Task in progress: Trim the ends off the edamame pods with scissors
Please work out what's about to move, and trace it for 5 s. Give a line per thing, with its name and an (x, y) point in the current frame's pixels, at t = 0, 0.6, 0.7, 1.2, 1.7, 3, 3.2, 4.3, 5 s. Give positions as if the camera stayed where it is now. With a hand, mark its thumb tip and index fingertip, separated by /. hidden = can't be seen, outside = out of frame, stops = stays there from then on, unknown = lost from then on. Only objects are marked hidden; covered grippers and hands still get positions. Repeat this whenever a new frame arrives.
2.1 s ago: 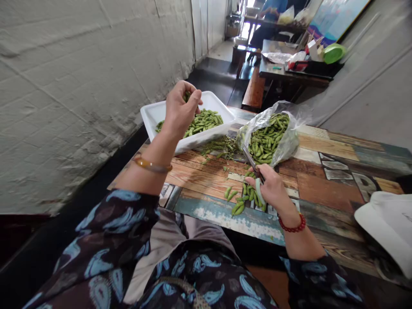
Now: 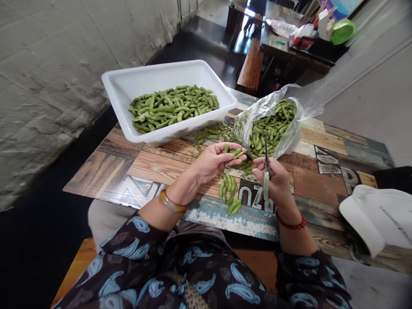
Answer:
scissors with pale green handles: (267, 168) (258, 167) (257, 167) (252, 167) (251, 168) (247, 169) (248, 169) (263, 168) (271, 162)
handful of edamame pods: (232, 153) (224, 146) (223, 147) (223, 145) (229, 151) (228, 148) (228, 148) (242, 167) (241, 165)
left hand: (240, 156)/(239, 149) (237, 146)/(231, 148) (235, 143)/(231, 149) (240, 148)/(232, 150) (245, 154)/(237, 159) (245, 151)/(237, 154) (244, 152)/(236, 154) (252, 176)/(248, 178) (246, 157)/(242, 162)
right hand: (252, 170)/(254, 163) (247, 173)/(248, 166) (245, 175)/(247, 165) (240, 176)/(243, 167) (240, 177)/(244, 172) (238, 179)/(242, 171) (239, 179)/(244, 175) (249, 170)/(249, 165) (255, 165)/(255, 167)

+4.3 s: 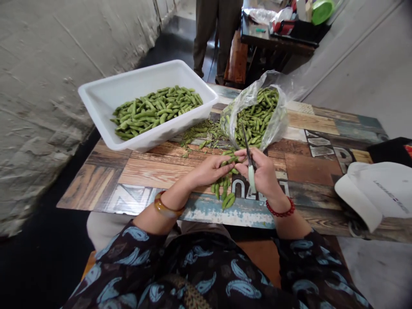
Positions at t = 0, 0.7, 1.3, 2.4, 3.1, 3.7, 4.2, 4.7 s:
scissors with pale green handles: (249, 160) (256, 152) (246, 163) (248, 160) (245, 159) (243, 160) (244, 160) (240, 162)
handful of edamame pods: (228, 161) (227, 160) (216, 155) (214, 153) (219, 154) (214, 152) (218, 153) (220, 157)
left hand: (239, 168)/(235, 171) (229, 151)/(228, 157) (229, 154)/(227, 158) (228, 155)/(229, 149) (224, 154)/(232, 146) (216, 147)/(224, 144) (222, 147)/(224, 148) (225, 150)/(225, 149)
right hand: (235, 163)/(236, 158) (240, 158)/(242, 160) (234, 171)/(236, 162) (237, 165)/(239, 161) (235, 167)/(239, 163) (233, 168)/(236, 163) (235, 168)/(237, 162) (231, 173)/(235, 163)

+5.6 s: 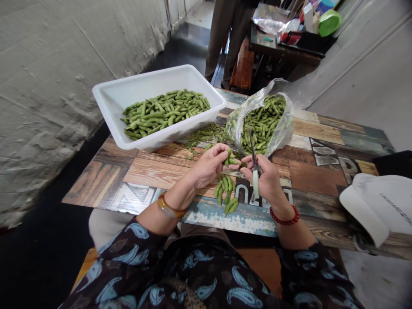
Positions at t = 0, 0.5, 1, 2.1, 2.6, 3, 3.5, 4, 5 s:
scissors with pale green handles: (254, 165) (251, 166) (258, 164) (246, 168) (255, 168) (250, 168) (248, 170) (248, 168) (246, 167)
handful of edamame pods: (231, 160) (235, 165) (226, 159) (226, 165) (223, 160) (202, 142) hidden hidden hidden
left hand: (233, 152)/(229, 154) (241, 163)/(241, 162) (237, 153)/(233, 157) (236, 155)/(232, 162) (231, 149)/(227, 154) (215, 130)/(210, 136) (167, 88)/(166, 83) (226, 154)/(228, 143) (224, 145)/(221, 148)
right hand: (241, 167)/(243, 163) (240, 168)/(244, 172) (244, 168)/(247, 163) (238, 176)/(242, 175) (241, 170)/(245, 168) (239, 172)/(241, 170) (237, 176)/(239, 172) (238, 173)/(240, 170) (239, 173)/(242, 166)

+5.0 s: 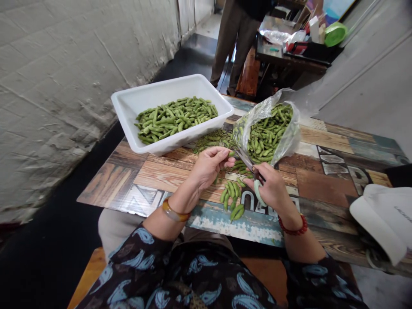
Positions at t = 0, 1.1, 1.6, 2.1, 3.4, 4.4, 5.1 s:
scissors with pale green handles: (253, 173) (248, 175) (266, 170) (265, 170) (251, 171) (249, 174) (249, 176)
handful of edamame pods: (226, 157) (227, 165) (232, 180) (235, 176) (227, 156) (231, 161) (233, 161)
left hand: (233, 151)/(229, 154) (243, 167)/(236, 169) (240, 191)/(241, 187) (240, 184)/(237, 181) (234, 155)/(230, 152) (244, 163)/(239, 163) (244, 162)/(238, 166)
right hand: (246, 178)/(249, 172) (242, 183)/(249, 184) (254, 171)/(257, 171) (252, 172)/(255, 171) (243, 180)/(248, 172) (240, 184)/(246, 177) (240, 182)/(249, 184)

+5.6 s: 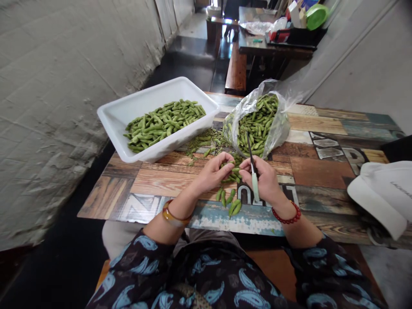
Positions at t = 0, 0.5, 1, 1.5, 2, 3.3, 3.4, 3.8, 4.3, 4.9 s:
scissors with pale green handles: (252, 167) (251, 166) (243, 171) (244, 171) (243, 171) (243, 169) (243, 169) (243, 170) (248, 165) (248, 167)
handful of edamame pods: (226, 164) (227, 164) (221, 164) (221, 166) (219, 165) (222, 164) (222, 162) (222, 163) (215, 163) (222, 156)
left hand: (238, 164)/(232, 167) (239, 168)/(238, 170) (235, 165)/(237, 168) (236, 167)/(239, 170) (235, 167)/(236, 169) (233, 161)/(232, 167) (234, 161)/(232, 167) (236, 162)/(234, 167) (221, 152)/(225, 151) (229, 159)/(228, 149)
right hand: (240, 170)/(242, 170) (241, 170)/(242, 166) (237, 181)/(238, 172) (240, 180)/(244, 176) (239, 180)/(245, 180) (236, 178)/(238, 169) (237, 179)/(239, 168) (237, 178)/(242, 173) (239, 171)/(243, 170) (239, 173)/(242, 170)

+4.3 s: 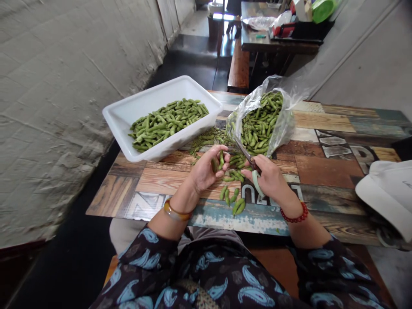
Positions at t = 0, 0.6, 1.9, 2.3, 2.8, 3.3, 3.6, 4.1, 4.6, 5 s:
scissors with pale green handles: (252, 163) (252, 166) (252, 165) (250, 165) (252, 165) (249, 165) (246, 165) (247, 167) (263, 159) (259, 161)
handful of edamame pods: (219, 161) (226, 154) (223, 154) (218, 156) (219, 152) (221, 156) (225, 160) (225, 161) (223, 166) (231, 172)
left hand: (224, 150)/(229, 150) (232, 158)/(231, 148) (227, 152)/(227, 154) (221, 151)/(223, 150) (219, 149)/(222, 147) (227, 151)/(225, 151) (231, 154)/(228, 155) (233, 156)/(230, 158) (234, 159)/(234, 161) (236, 179)/(239, 178)
right hand: (243, 170)/(247, 169) (242, 172)/(246, 169) (243, 172)/(247, 169) (240, 175)/(244, 168) (242, 172)/(245, 167) (240, 174)/(244, 166) (239, 175)/(243, 166) (239, 177)/(245, 174) (251, 164)/(254, 162) (248, 165)/(251, 163)

